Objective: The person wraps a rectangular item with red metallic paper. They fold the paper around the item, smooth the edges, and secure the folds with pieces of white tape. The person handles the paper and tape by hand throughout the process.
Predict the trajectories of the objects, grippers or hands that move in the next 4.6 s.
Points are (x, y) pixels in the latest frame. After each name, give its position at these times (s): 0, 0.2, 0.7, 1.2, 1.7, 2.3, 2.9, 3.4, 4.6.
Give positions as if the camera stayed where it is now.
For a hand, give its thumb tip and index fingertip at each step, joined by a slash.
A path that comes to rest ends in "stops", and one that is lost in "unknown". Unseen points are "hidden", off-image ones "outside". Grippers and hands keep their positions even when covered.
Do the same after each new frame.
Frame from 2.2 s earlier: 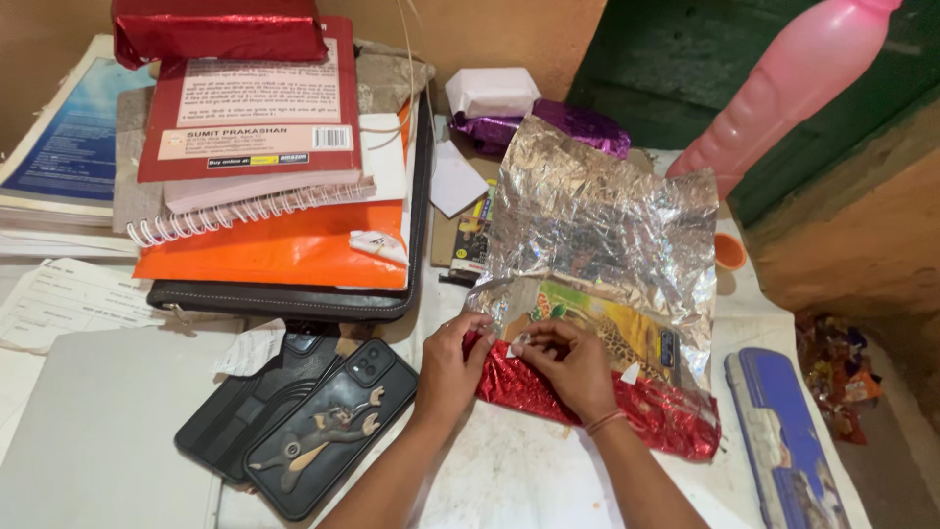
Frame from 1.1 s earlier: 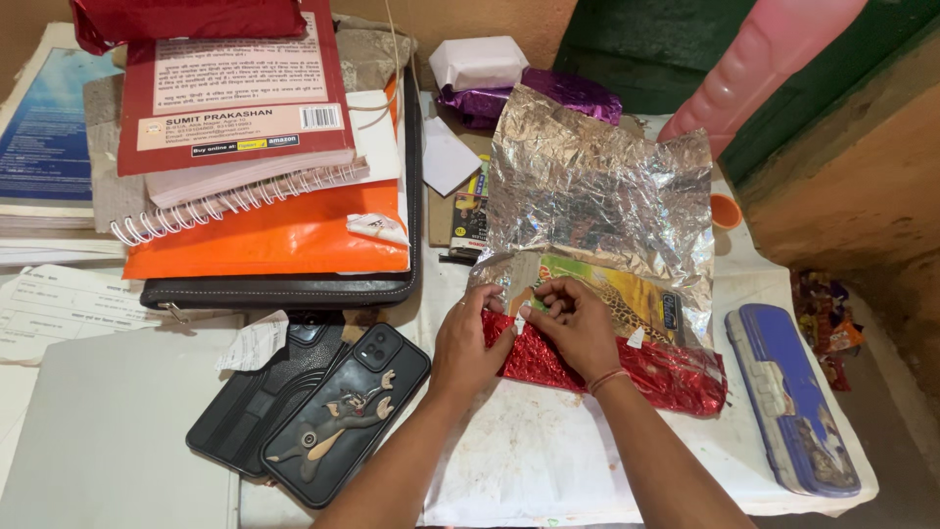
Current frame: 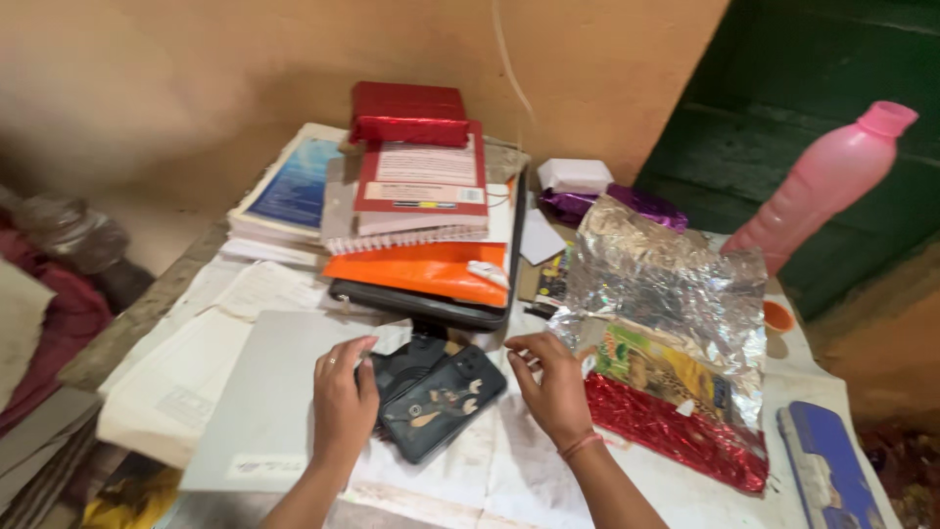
white adhesive tape sheet: (389, 336) (389, 336) (399, 332) (413, 348) (406, 347) (406, 320) (414, 347) (419, 354) (441, 359)
white tape strip: hidden hidden hidden hidden hidden (417, 341) (491, 320) (476, 328) (480, 321)
left hand: (369, 365)/(372, 343) (361, 356)/(359, 328) (389, 322)/(392, 317) (396, 313)/(401, 324) (399, 317)/(404, 328) (391, 290)/(394, 304) (402, 317)/(407, 327) (407, 326)/(413, 333) (428, 336)/(433, 342)
right hand: (512, 357)/(510, 345) (436, 349)/(428, 337) (401, 326)/(411, 319) (411, 324)/(416, 327) (400, 319)/(408, 318) (432, 349)/(435, 347) (505, 330)/(504, 319) (485, 347)/(482, 320) (454, 354)/(459, 334)

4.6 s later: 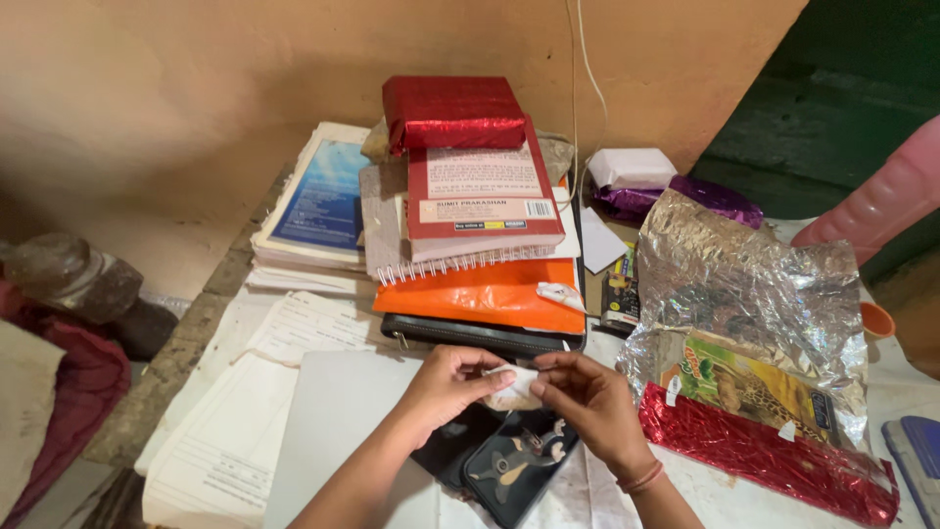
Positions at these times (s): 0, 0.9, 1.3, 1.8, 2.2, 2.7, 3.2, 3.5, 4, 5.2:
white adhesive tape sheet: (513, 388) (502, 398) (504, 396) (482, 368) (455, 372) (457, 369) (469, 370) (490, 392) (490, 398) (493, 401)
white tape strip: hidden hidden hidden (520, 393) (550, 338) (542, 344) stops
left hand: (512, 374)/(513, 376) (511, 366)/(501, 383) (508, 372)/(507, 377) (476, 338)/(480, 349) (452, 347)/(452, 359) (455, 344)/(454, 352) (468, 346)/(468, 353) (494, 367)/(492, 370) (493, 375)/(491, 383) (498, 374)/(501, 379)
right hand: (539, 389)/(538, 363) (526, 380)/(525, 376) (522, 377)/(525, 378) (540, 408)/(540, 409) (565, 344)/(565, 336) (555, 354)/(553, 340) (544, 393)/(546, 351) (508, 383)/(507, 366) stops

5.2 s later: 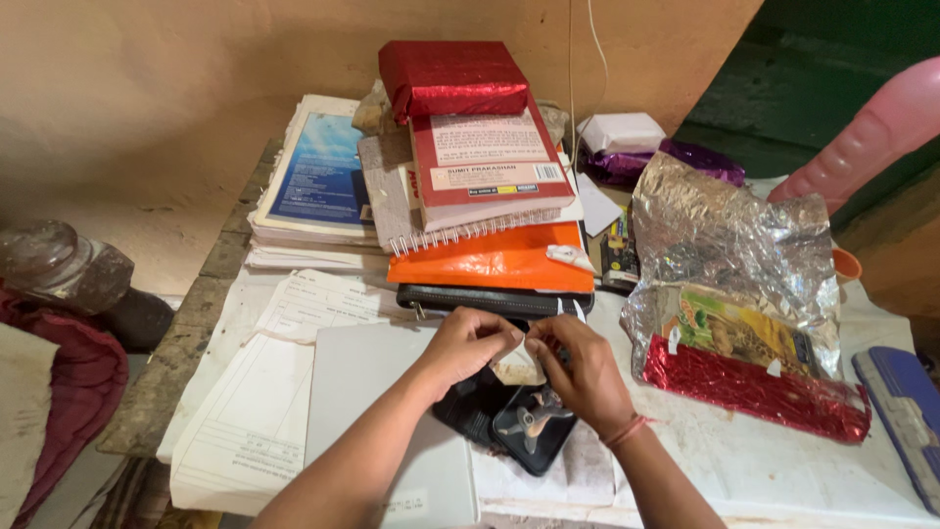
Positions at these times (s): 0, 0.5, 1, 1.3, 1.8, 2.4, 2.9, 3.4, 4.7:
white adhesive tape sheet: (517, 364) (461, 321) (463, 331) (469, 334) (505, 355) (515, 358) (510, 360) (512, 359) (468, 352)
white tape strip: hidden (539, 378) (541, 305) stops
left hand: (517, 340)/(519, 345) (456, 298)/(457, 305) (460, 307)/(460, 314) (467, 310)/(466, 319) (513, 334)/(505, 341) (511, 345)/(512, 348) (511, 340)/(507, 344) (509, 336)/(511, 343) (466, 331)/(462, 343)
right hand: (530, 344)/(535, 334) (552, 372)/(552, 365) (553, 334)/(547, 311) (551, 345)/(546, 315) (519, 349)/(523, 324) (529, 346)/(519, 330) (523, 346)/(523, 339) (521, 339)/(528, 336) (531, 313)/(532, 302)

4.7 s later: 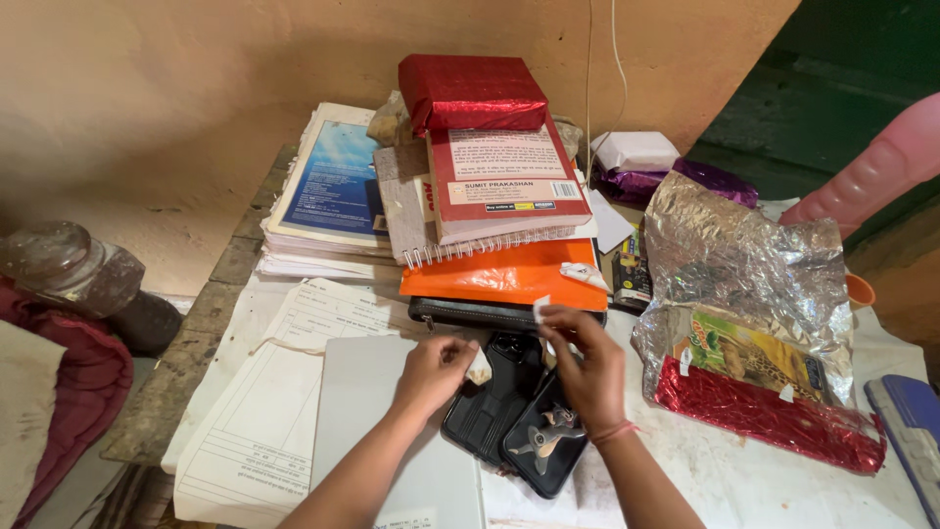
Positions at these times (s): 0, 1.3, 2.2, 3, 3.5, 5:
white adhesive tape sheet: (477, 367) (517, 364) (519, 349) (511, 369) (496, 362) (497, 363)
white tape strip: (542, 312) (532, 330) stops
small white tape strip: hidden hidden hidden hidden (511, 367) (508, 326)
left hand: (477, 346)/(471, 358) (505, 349)/(513, 352) (512, 357)/(517, 364) (516, 351)/(514, 353) (491, 334)/(498, 337) (487, 338)/(489, 343)
right hand: (545, 331)/(545, 320) (534, 367)/(533, 363) (541, 353)/(545, 328) (525, 359)/(526, 358) (513, 386)/(523, 379) (511, 370)/(509, 367)

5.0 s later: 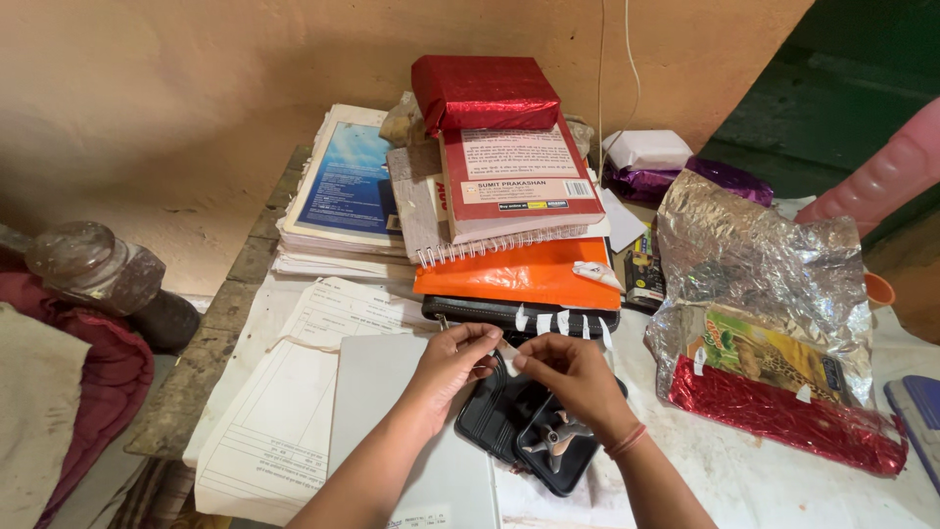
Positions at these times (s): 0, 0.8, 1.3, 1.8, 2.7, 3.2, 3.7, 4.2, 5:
red and silver foil wrapping paper: (764, 312) (764, 312) (764, 312) (764, 312) (764, 312) (744, 315) (763, 311) (762, 322) (762, 322)
notebook with giraffe cover: (768, 364) (768, 364) (768, 364) (768, 364) (768, 364) (744, 370) (745, 364) (734, 375) (734, 375)
white adhesive tape sheet: (507, 357) (516, 372) (462, 323) (498, 319) stops
left hand: (496, 333)/(499, 338) (507, 372)/(509, 359) (456, 330)/(458, 320) (465, 325)/(467, 310) (708, 412)/(696, 378) (779, 447)/(766, 402) (735, 406)/(724, 374) (613, 395)/(605, 371) (661, 365)/(664, 343)
right hand: (521, 364)/(518, 362) (531, 375)/(529, 374) (501, 334)/(491, 309) (581, 352)/(593, 336) (779, 422)/(781, 407) (874, 439)/(870, 422) (884, 419)/(887, 404) (680, 363)/(676, 340) (750, 347)/(757, 323)

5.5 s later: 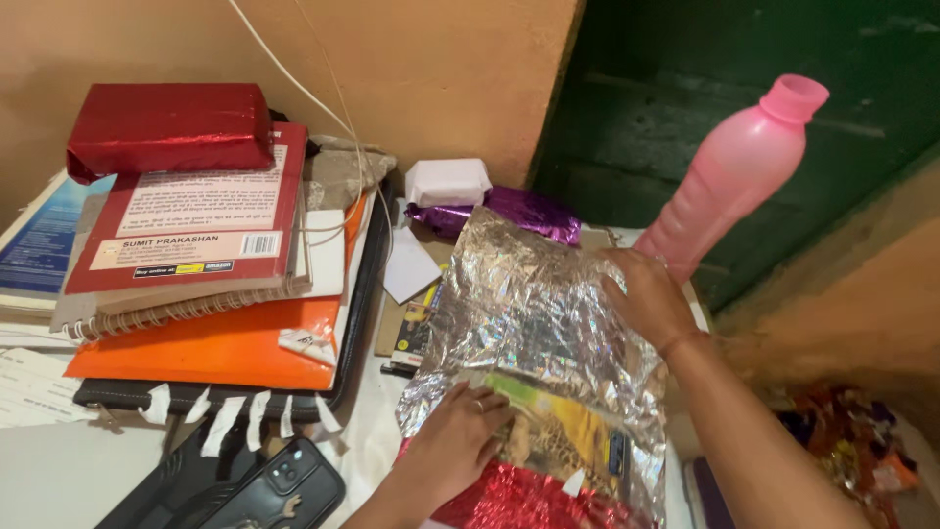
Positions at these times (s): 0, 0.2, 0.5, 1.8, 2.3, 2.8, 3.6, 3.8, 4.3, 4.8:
red and silver foil wrapping paper: (540, 370) (531, 368) (541, 368) (530, 514) (532, 500) (525, 492) (520, 519) (529, 515) (529, 503) (530, 499)
left hand: (500, 441)/(510, 413) (502, 451)/(514, 416) (484, 387)/(493, 361) outside outside/(418, 474) outside/(413, 452) (519, 447)/(509, 397) (504, 450)/(487, 394) (473, 437)/(458, 385) (445, 445)/(435, 394)
right hand: (605, 280)/(601, 252) (591, 269)/(593, 237) (586, 261)/(584, 248) outside (666, 491)/(696, 443) outside/(666, 493) (544, 431)/(566, 390) (535, 440)/(571, 404) (606, 459)/(647, 426) (620, 486)/(649, 439)

